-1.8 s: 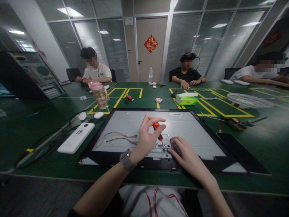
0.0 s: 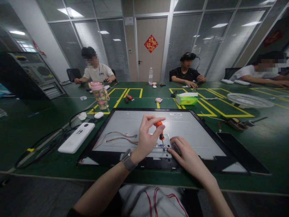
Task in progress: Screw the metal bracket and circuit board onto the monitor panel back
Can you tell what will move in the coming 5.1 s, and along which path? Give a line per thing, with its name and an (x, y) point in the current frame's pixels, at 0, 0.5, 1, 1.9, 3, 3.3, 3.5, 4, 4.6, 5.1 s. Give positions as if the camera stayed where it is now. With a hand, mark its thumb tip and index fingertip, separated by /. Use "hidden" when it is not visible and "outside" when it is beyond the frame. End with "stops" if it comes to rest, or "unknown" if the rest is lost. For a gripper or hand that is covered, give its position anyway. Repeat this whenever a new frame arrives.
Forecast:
left hand: (162, 124)/(164, 120) (164, 127)/(167, 124) (164, 126)/(165, 124) (156, 122)/(164, 117) (164, 126)/(166, 123) (155, 124)/(165, 118) (164, 127)/(167, 122) (165, 128)/(166, 122) (158, 123)/(164, 119) (156, 123)/(164, 119)

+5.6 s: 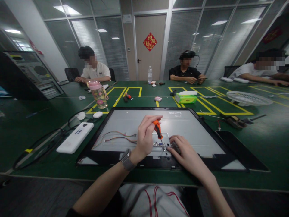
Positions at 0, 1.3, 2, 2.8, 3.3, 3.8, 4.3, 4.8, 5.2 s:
left hand: (152, 122)/(163, 119) (160, 124)/(160, 114) (163, 125)/(163, 119) (163, 125)/(165, 121) (161, 123)/(164, 119) (156, 121)/(163, 116) (158, 123)/(163, 118) (154, 121)/(163, 116) (157, 122)/(165, 116)

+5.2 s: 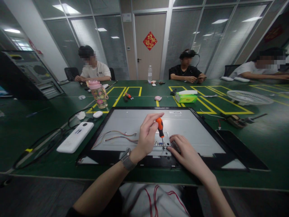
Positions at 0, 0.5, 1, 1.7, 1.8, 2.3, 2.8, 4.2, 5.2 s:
left hand: (157, 122)/(165, 116) (156, 121)/(164, 119) (162, 123)/(162, 120) (154, 120)/(162, 118) (158, 122)/(164, 121) (160, 123)/(164, 118) (154, 120)/(162, 113) (154, 120)/(163, 115) (165, 125)/(163, 122)

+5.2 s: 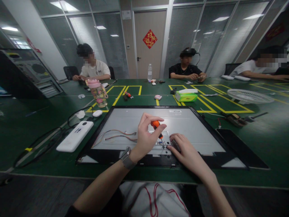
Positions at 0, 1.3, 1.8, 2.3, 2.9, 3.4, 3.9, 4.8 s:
left hand: (165, 124)/(163, 121) (159, 121)/(164, 118) (161, 122)/(164, 120) (161, 122)/(164, 120) (159, 120)/(163, 116) (155, 119)/(162, 114) (156, 120)/(163, 117) (156, 120)/(164, 117)

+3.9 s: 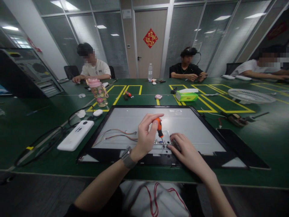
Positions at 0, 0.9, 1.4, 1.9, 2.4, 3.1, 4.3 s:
orange and black screwdriver: (160, 131) (161, 131) (156, 126) (152, 122) (153, 124) (148, 130) (144, 131)
left hand: (156, 120)/(164, 117) (157, 120)/(165, 116) (159, 119)/(153, 107) (158, 119)/(154, 113) (161, 121)/(157, 116) (146, 117)/(153, 117) (141, 117)/(147, 118)

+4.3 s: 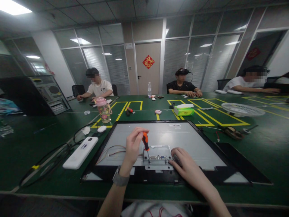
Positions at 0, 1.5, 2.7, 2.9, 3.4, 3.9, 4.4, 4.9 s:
left hand: (143, 132)/(149, 133) (142, 131)/(148, 133) (144, 132)/(147, 132) (145, 133)/(148, 133) (147, 133)/(148, 133) (142, 130)/(148, 131) (148, 133)/(149, 134) (149, 134)/(151, 133)

